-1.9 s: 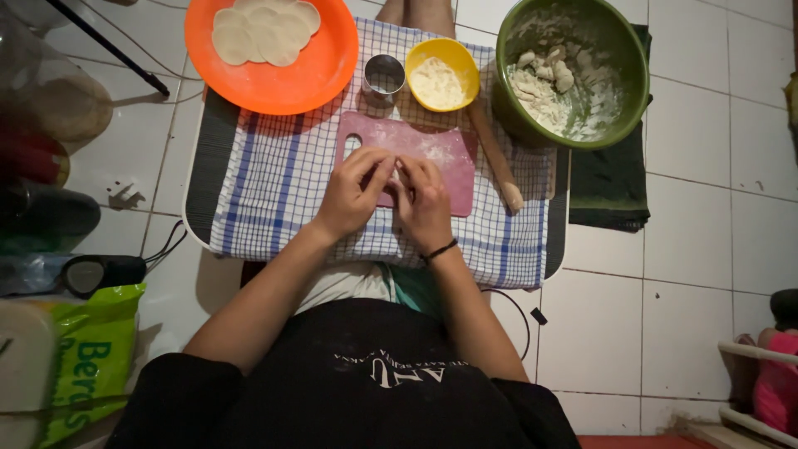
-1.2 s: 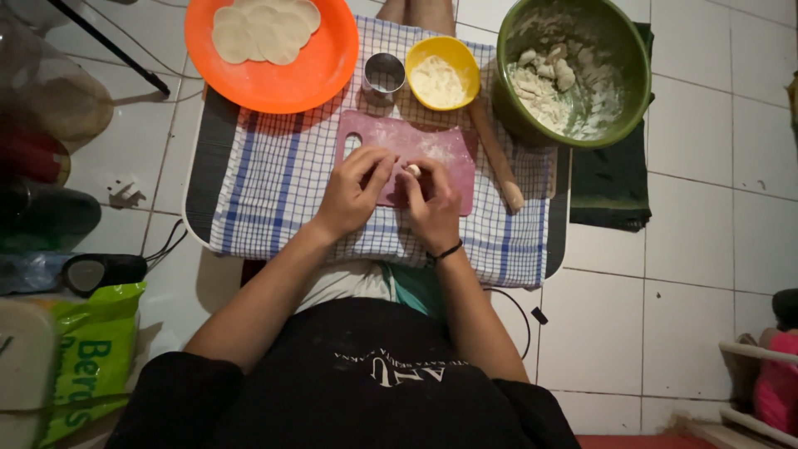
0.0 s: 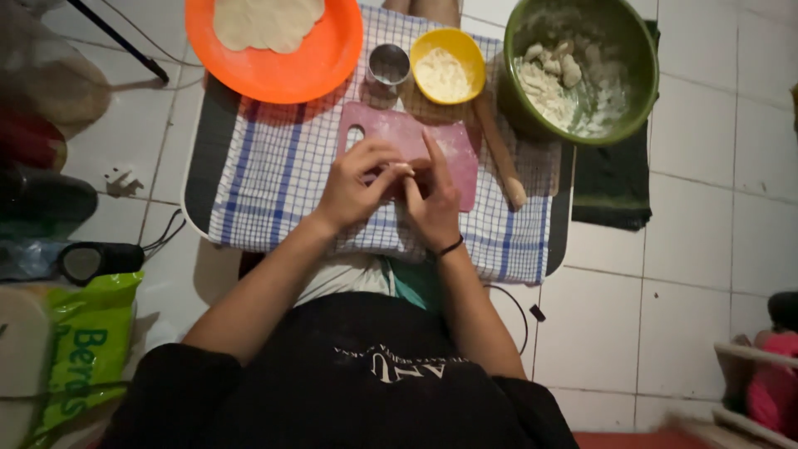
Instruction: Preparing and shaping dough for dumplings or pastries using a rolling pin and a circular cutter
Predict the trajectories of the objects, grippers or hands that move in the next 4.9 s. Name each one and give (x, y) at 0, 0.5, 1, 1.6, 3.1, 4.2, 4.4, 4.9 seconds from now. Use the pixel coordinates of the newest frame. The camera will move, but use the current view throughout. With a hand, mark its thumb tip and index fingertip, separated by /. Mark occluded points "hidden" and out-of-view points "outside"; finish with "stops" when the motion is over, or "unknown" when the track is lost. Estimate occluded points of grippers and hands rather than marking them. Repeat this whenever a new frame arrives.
small white dough ball: (403, 168) (400, 169) (400, 164) (401, 165) (419, 177) (418, 172) (418, 182) (423, 176)
left hand: (404, 169)/(405, 162) (403, 177)/(399, 166) (406, 176)/(397, 165) (398, 165)/(396, 157) (386, 154)/(395, 159) stops
right hand: (401, 178)/(420, 135) (404, 177)/(427, 140) (409, 175)/(409, 156) (406, 177)/(409, 156) (409, 182)/(406, 166) (403, 183)/(404, 163) (409, 179)/(398, 184) (420, 174)/(402, 164)

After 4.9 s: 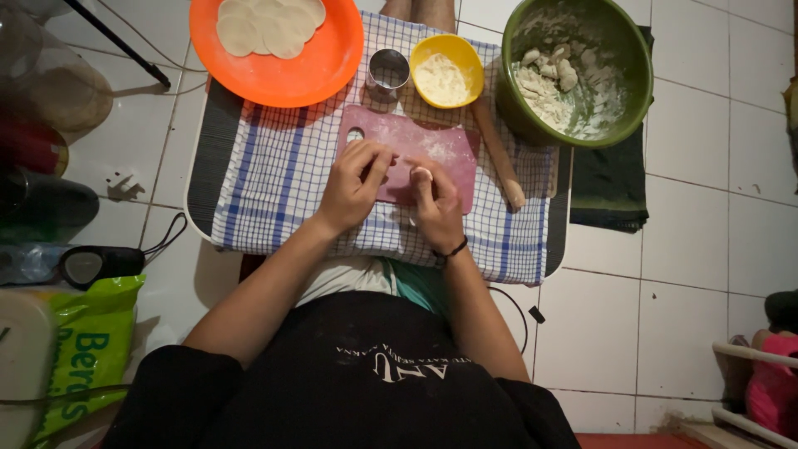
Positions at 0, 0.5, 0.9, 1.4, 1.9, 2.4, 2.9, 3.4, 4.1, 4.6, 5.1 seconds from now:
small white dough ball: (423, 173) (413, 167) hidden hidden hidden hidden (396, 174) (397, 184) (413, 169) (411, 178) (415, 168)
left hand: (389, 152)/(398, 161) (390, 151)/(396, 163) (390, 153)/(396, 164) (390, 152)/(397, 163) (393, 154)/(400, 161) (414, 183)/(406, 162) (407, 171)/(394, 165) (402, 174)/(395, 166) (393, 153)/(390, 151) (396, 161)/(394, 162) (391, 156)/(394, 163)
right hand: (419, 171)/(402, 161) (404, 178)/(402, 155) (418, 180)/(400, 184) (410, 169)/(405, 149) (413, 169)/(399, 157) (404, 184)/(404, 145) (393, 193)/(392, 159) (394, 194)/(390, 164) (412, 170)/(402, 162) (405, 179)/(395, 178) (415, 171)/(400, 162)

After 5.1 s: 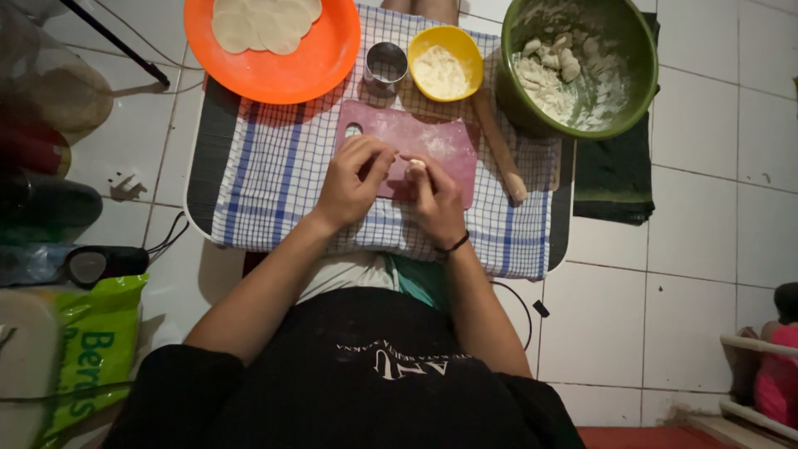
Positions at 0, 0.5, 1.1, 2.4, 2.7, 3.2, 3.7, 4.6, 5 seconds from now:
right hand: (416, 167)/(400, 159) (399, 175)/(397, 154) (412, 177)/(398, 177) (412, 168)/(405, 148) (420, 163)/(419, 140) (414, 173)/(397, 168) (417, 164)/(429, 128) (420, 170)/(421, 144) (427, 164)/(412, 169)

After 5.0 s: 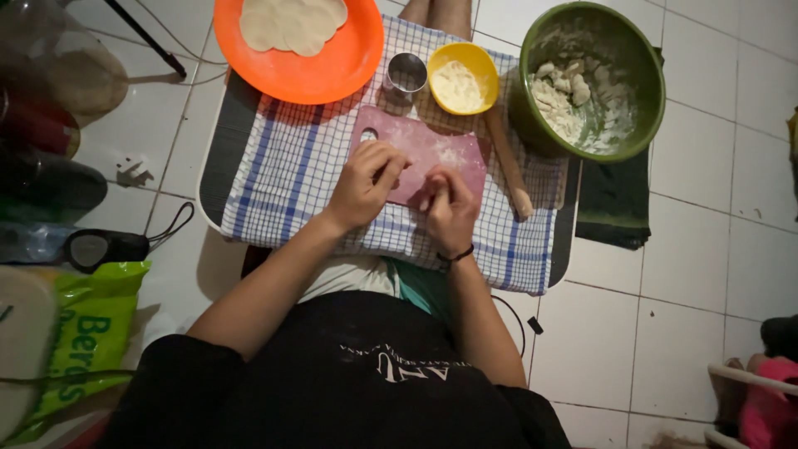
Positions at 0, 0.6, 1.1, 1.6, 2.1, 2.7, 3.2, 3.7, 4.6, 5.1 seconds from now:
small white dough ball: (436, 171) (438, 170) (435, 175) (427, 180) hidden hidden hidden hidden (455, 158) (455, 158)
left hand: (403, 158)/(408, 167) (402, 158)/(407, 167) (409, 165)/(411, 164) (411, 167)/(409, 164) (407, 165)/(408, 164) (408, 166)/(408, 164) (409, 166)/(410, 164) (420, 177)/(404, 186) unknown
right hand: (440, 174)/(425, 178) (428, 175)/(427, 159) (435, 174)/(420, 172) (424, 183)/(412, 170) (434, 185)/(424, 150) (430, 177)/(418, 168) (419, 176)/(417, 171) (448, 164)/(443, 158) (478, 182)/(474, 177) (458, 190)/(456, 185)

